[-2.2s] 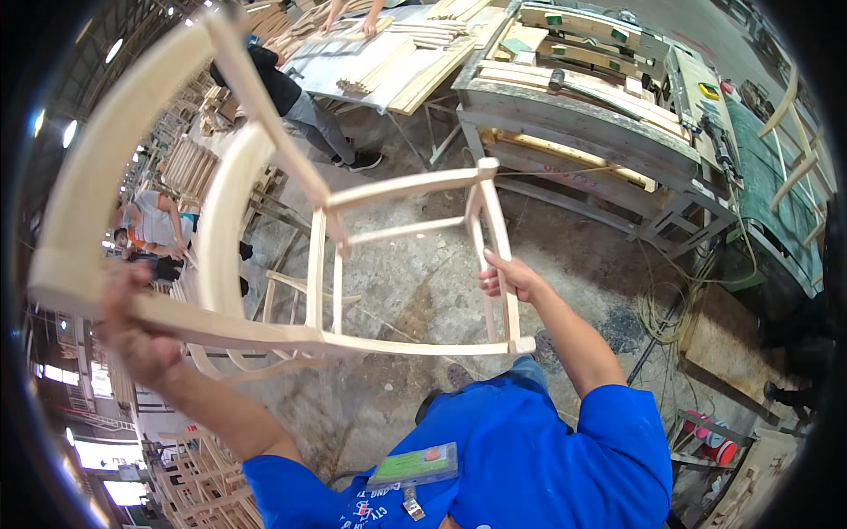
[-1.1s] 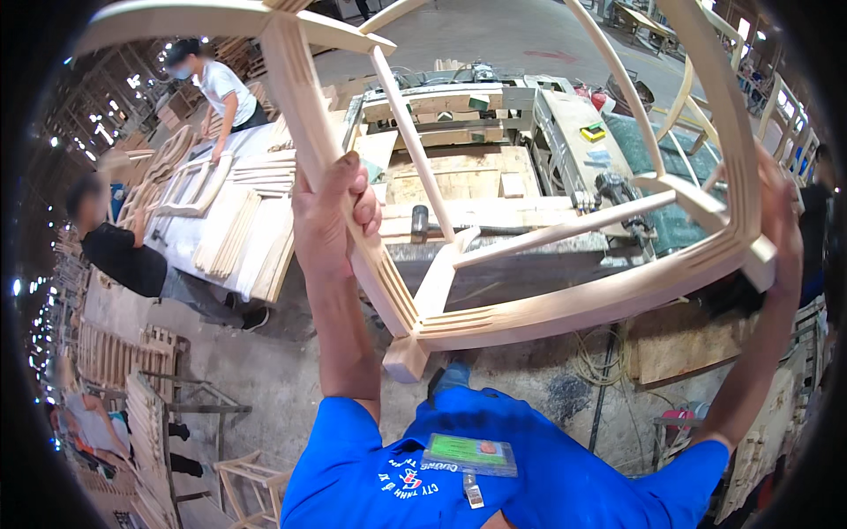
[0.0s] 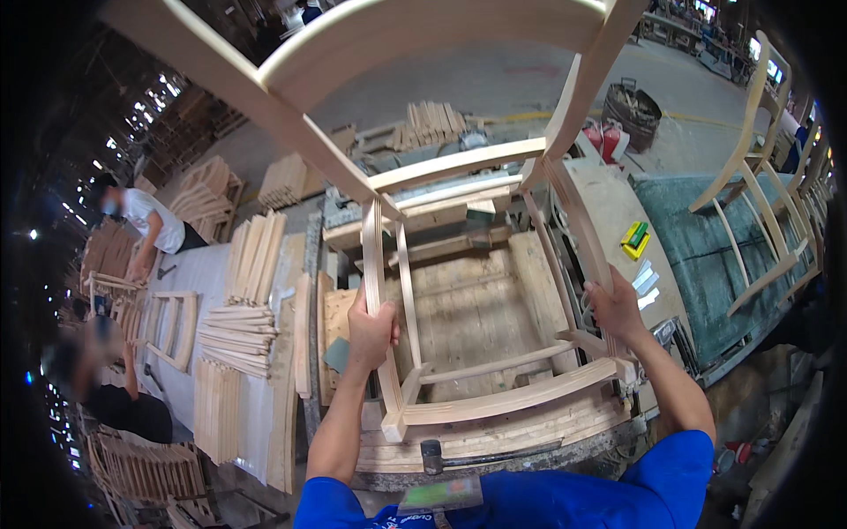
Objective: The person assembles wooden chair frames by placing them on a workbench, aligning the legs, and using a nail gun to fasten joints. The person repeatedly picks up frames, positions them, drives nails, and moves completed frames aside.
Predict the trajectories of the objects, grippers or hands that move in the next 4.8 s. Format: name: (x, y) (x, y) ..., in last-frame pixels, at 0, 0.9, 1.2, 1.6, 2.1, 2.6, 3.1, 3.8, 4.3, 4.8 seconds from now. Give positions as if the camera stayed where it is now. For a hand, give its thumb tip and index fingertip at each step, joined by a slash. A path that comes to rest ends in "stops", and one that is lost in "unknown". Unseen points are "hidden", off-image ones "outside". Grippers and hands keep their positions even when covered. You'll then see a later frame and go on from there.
wooden chair frame: (470, 238) (466, 268) (456, 284) (449, 293) (443, 301) (442, 301) (443, 301) (444, 293) (441, 285) hidden
left hand: (393, 304)/(385, 278) (403, 309)/(397, 288) (402, 312)/(392, 298) (385, 327)/(375, 296) (383, 326)/(374, 294) (380, 327)/(367, 296) (379, 334)/(366, 308) (388, 328)/(363, 305) (382, 321)/(359, 299) unknown
right hand: (590, 284)/(591, 270) (542, 290)/(545, 286) (530, 302)/(534, 298) (520, 311)/(524, 299) (518, 311)/(521, 304) (548, 289)/(535, 307) (537, 312)/(521, 340) (520, 298)/(517, 308) (538, 299)/(543, 299) (658, 399)/(667, 404)

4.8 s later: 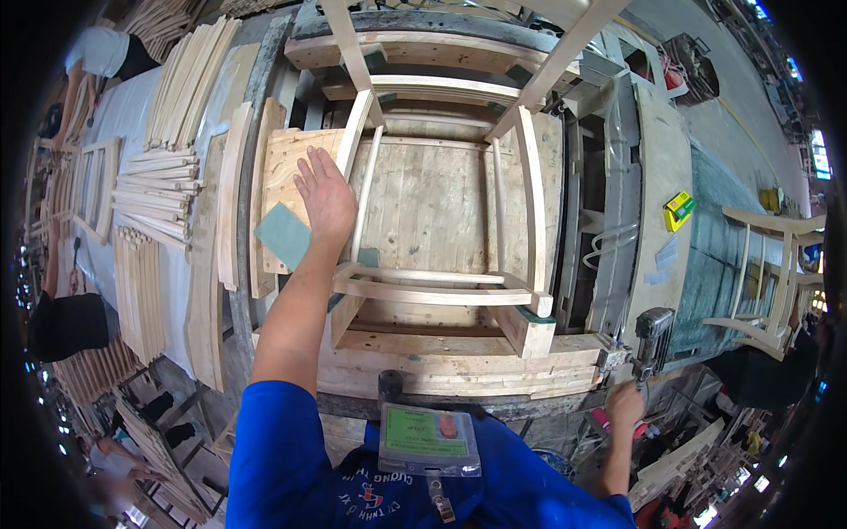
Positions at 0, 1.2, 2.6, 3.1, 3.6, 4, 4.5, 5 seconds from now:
wooden chair frame: hidden (443, 165) (436, 148) (440, 164) (407, 156) (426, 150) (444, 145) (456, 142)
black rubber mallet: (393, 386) (393, 386) (647, 376) (628, 480) (687, 338) (459, 395) (423, 395) (387, 392)
right hand: (624, 379)/(627, 386) (635, 349)/(639, 353) (636, 383)/(621, 382) (720, 424)/(692, 410) (681, 315)/(656, 325) (514, 389)/(521, 383) (499, 390)/(505, 372) (641, 332)/(664, 320)

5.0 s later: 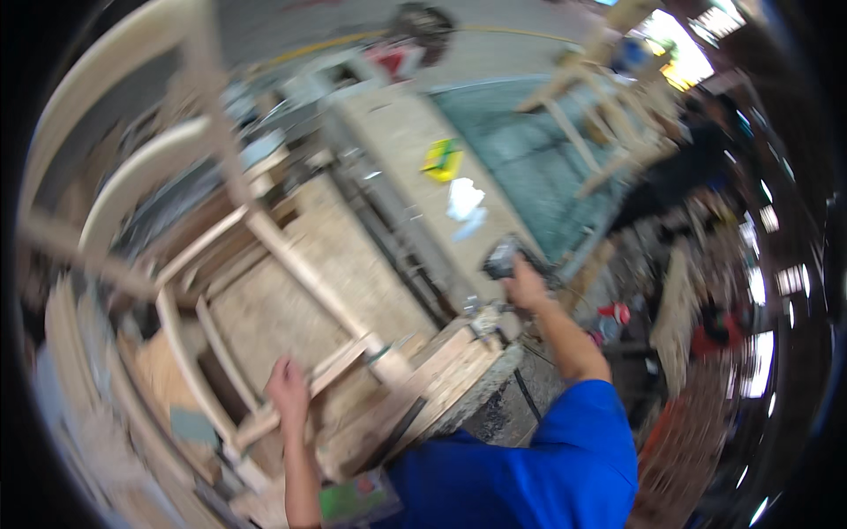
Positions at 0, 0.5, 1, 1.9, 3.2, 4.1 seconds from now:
wooden chair frame: (238, 278) (225, 295) stops
pneumatic nail gun: (510, 262) (368, 305) (331, 331) (312, 325) (241, 268) (208, 273)
left hand: (293, 366)/(290, 357) (405, 321)/(422, 319) (350, 323)/(377, 311) (286, 341)/(317, 319) (227, 297)/(248, 285) (195, 312)/(209, 288)
right hand: (502, 280)/(515, 253) (351, 300)/(374, 308) (309, 327)/(330, 334) (299, 332)/(319, 324) (255, 299)/(238, 290) (219, 298)/(202, 295)

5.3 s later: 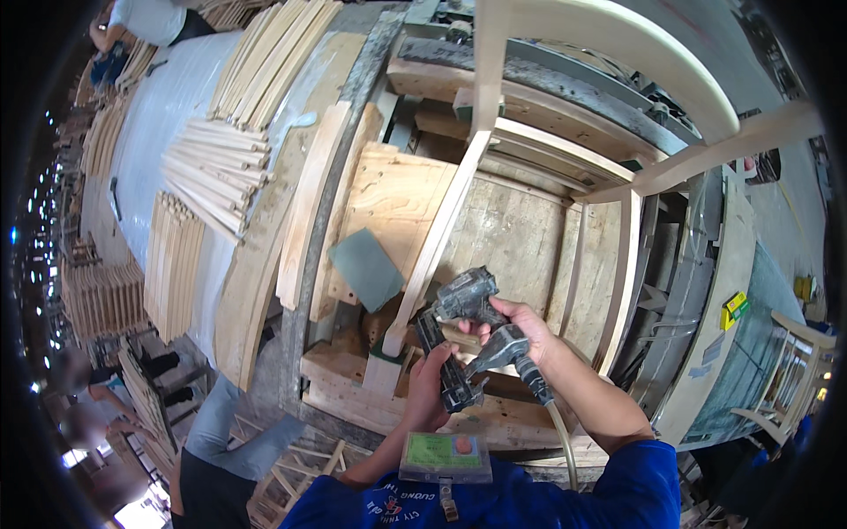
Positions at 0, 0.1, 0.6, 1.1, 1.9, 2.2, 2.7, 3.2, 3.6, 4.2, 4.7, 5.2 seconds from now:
wooden chair frame: (536, 205) (536, 205) (542, 196) (544, 192) (550, 198) (550, 197) (532, 206) (527, 207) (521, 212) (527, 234) (524, 236) (561, 204)
pneumatic nail gun: (470, 333) (471, 329) (503, 229) (489, 215) (549, 236) (551, 234) (510, 252) (457, 292) (458, 291) (542, 300) (536, 292) (551, 292)
left hand: (446, 347)/(458, 349) (458, 341)/(469, 344) (465, 176)/(449, 154) (465, 178)/(447, 162) (465, 178)/(450, 160) (463, 179)/(447, 162) (474, 174)/(456, 160) (473, 176)/(455, 159) (473, 174)/(455, 157) (474, 174)/(462, 159) (476, 171)/(464, 157) (456, 173)/(444, 141)
right hand: (489, 298)/(469, 307) (497, 298)/(481, 311) (496, 212)/(495, 231) (478, 195)/(472, 210) (554, 227)/(538, 231) (557, 223)/(542, 228) (518, 235)/(528, 243) (451, 273)/(464, 265) (454, 278)/(468, 269) (531, 297)/(529, 298) (532, 305)/(528, 300) (566, 300)/(566, 280)

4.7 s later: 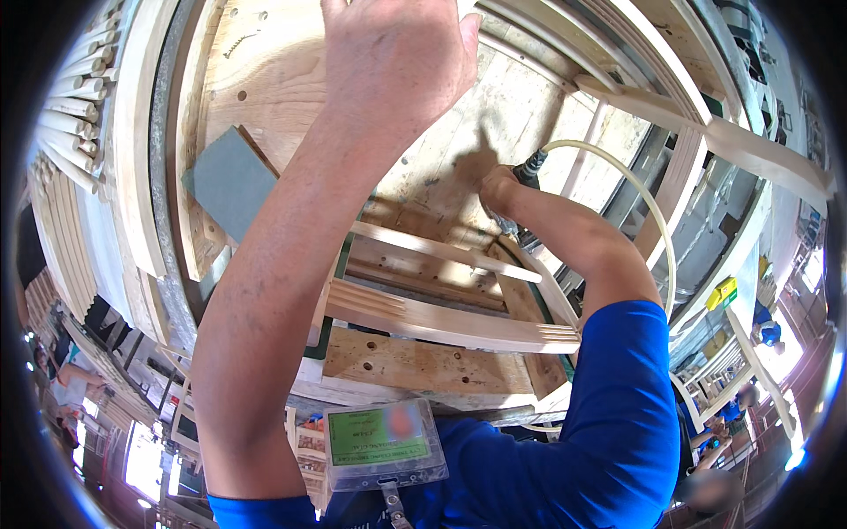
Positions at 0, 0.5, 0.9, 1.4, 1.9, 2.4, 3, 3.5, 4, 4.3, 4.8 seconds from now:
wooden chair frame: (536, 145) (617, 118) (659, 174) (659, 174) (659, 174) (637, 122) (791, 333) hidden outside outside (707, 486)
pneumatic nail gun: (510, 196) (563, 255) (696, 386) (643, 386) stops
left hand: (471, 16)/outside (425, 14)/outside (389, 121)/(398, 6) (353, 143)/(402, 36) (342, 122)/(369, 22) (365, 118)/(360, 22) (554, 164)/(598, 58) unknown
right hand: (502, 211)/(496, 201) (583, 268)/(592, 240) (675, 396)/(691, 396) (629, 385)/(637, 385) (626, 369)/(642, 362) (594, 230)/(602, 211) (676, 343)/(682, 331) outside outside (632, 518)/(633, 517) (667, 446)/(666, 447)

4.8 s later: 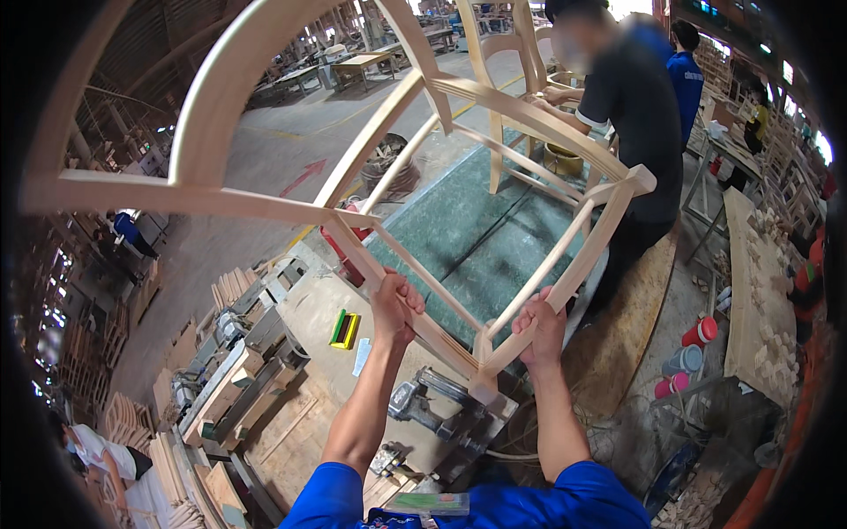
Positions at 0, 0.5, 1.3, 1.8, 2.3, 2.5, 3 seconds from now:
wooden chair frame: (437, 205) (467, 170) (193, 395) hidden hidden hidden hidden
left hand: (400, 275)/(393, 275) (428, 208)/(427, 220) outside unknown
right hand: (530, 303)/(543, 298) (527, 232)/(534, 233) (547, 245)/(549, 244) (346, 438)/(345, 428) outside outside outside

